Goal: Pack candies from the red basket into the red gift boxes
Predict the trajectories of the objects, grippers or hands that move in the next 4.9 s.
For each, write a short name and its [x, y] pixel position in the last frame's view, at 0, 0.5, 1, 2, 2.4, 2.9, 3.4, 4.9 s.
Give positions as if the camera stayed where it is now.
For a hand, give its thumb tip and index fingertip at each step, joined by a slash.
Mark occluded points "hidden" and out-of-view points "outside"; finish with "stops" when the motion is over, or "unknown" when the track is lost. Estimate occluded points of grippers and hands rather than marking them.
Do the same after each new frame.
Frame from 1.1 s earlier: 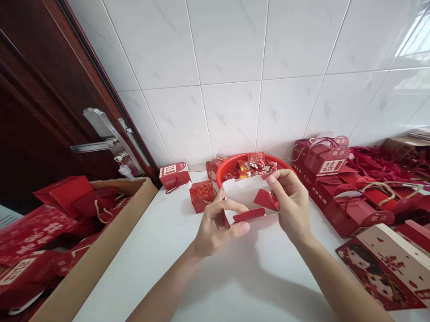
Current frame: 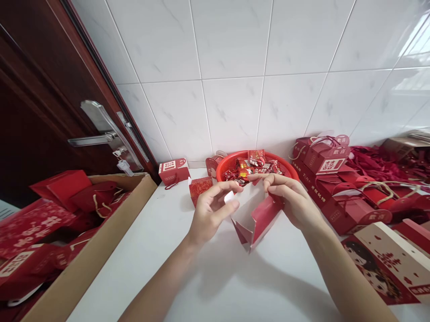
red cardboard gift box with white interior: [255, 216] [243, 228] [245, 220] [246, 221] [245, 225] [243, 224] [244, 224] [239, 227]
left hand: [239, 200]/[240, 189] [235, 206]/[243, 194] [237, 202]/[246, 194] [236, 202]/[246, 200] [244, 232]/[256, 219] [246, 218]/[243, 232] [251, 218]/[253, 214] [233, 205]/[235, 207]
right hand: [267, 188]/[268, 196] [244, 201]/[256, 206] [247, 189]/[249, 184] [263, 208]/[263, 199] [270, 199]/[266, 196] [256, 191]/[260, 195] [257, 204]/[255, 193] [250, 223]/[248, 211]

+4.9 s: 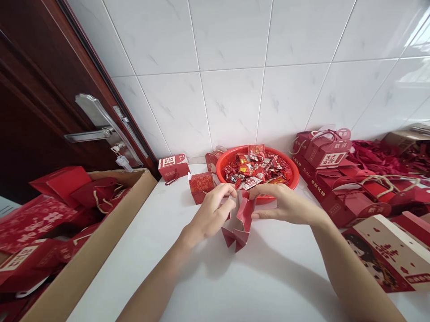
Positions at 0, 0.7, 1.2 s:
left hand: [233, 199]/[235, 202] [235, 229]/[241, 191] [237, 216]/[239, 190]
right hand: [250, 217]/[248, 205] [250, 225]/[253, 215] [239, 233]/[236, 209]

